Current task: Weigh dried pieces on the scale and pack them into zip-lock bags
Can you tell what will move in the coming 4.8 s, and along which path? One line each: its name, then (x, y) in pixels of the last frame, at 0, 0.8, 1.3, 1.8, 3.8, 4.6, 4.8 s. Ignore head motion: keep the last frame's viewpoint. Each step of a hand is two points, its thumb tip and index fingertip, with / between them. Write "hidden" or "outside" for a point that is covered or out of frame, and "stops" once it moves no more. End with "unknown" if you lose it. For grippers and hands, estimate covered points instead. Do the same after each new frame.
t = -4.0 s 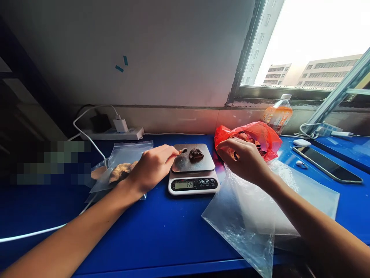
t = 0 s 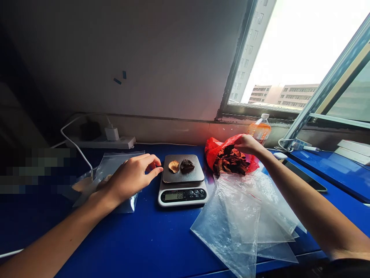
left hand: (162, 168)/(159, 169) (163, 170)/(160, 166) (163, 170)/(162, 165) (163, 169)/(162, 166) (165, 173)/(165, 168) stops

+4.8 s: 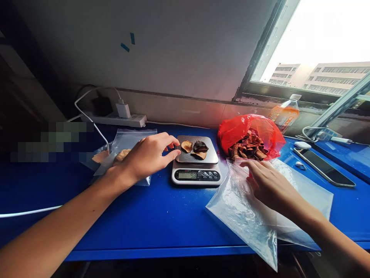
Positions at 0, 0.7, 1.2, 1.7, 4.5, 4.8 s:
empty clear zip-lock bag: (244, 211) (179, 220) (186, 222) (193, 231) (152, 212) (142, 210)
left hand: (179, 151)/(179, 147) (197, 175)/(205, 174) (190, 175)/(194, 182) (194, 189)/(204, 200) (136, 219)/(169, 198) (148, 196)/(176, 180)
right hand: (250, 178)/(240, 169) (211, 183)/(202, 175) (217, 164)/(213, 163) (235, 137)/(216, 127) (231, 134)/(232, 137) (240, 137)/(239, 134)

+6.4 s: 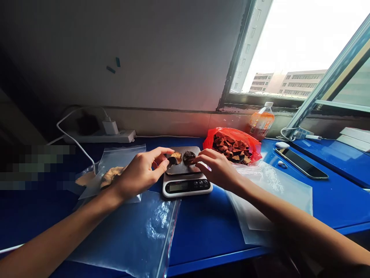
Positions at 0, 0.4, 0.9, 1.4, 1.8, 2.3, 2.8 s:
curved brown and tan dried peel piece: (172, 161) (170, 164) (173, 166) (173, 167) (174, 169) (174, 169) (176, 172)
left hand: (172, 161)/(175, 158) (169, 162)/(171, 164) (170, 165)/(173, 166) (169, 165)/(173, 166) (171, 166)/(174, 167) (170, 168)/(174, 169) (171, 171)/(176, 171)
right hand: (196, 164)/(193, 165) (210, 157)/(203, 159) (218, 157)/(213, 163) (216, 156)/(208, 161) (217, 157)/(210, 162) (215, 160)/(206, 164) (199, 171)/(192, 166)

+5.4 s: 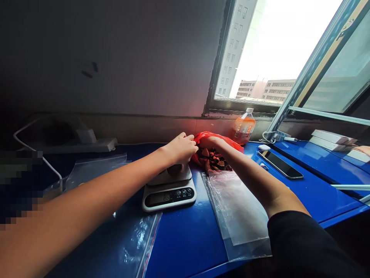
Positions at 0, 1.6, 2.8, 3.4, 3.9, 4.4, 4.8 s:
left hand: (190, 154)/(190, 155) (194, 153)/(194, 154) (194, 155)/(191, 158) (196, 154)/(192, 158) (193, 155)/(189, 159) (183, 150)/(188, 144) (150, 166)/(157, 159)

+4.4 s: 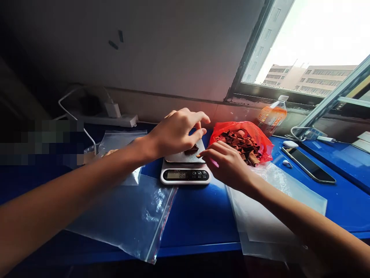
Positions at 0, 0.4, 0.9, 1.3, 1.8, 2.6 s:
empty clear zip-lock bag: (124, 215) (124, 215) (124, 215) (127, 218) (125, 241) (131, 243)
left hand: (205, 130)/(210, 124) (172, 139)/(178, 134) (159, 167)/(169, 168) (153, 222)/(159, 232) (163, 216)/(160, 229) (168, 224)/(164, 230)
right hand: (206, 155)/(202, 160) (200, 152)/(187, 152) (227, 146)/(221, 150) (222, 156)/(219, 169) (193, 227)/(191, 228) (176, 238)/(176, 237)

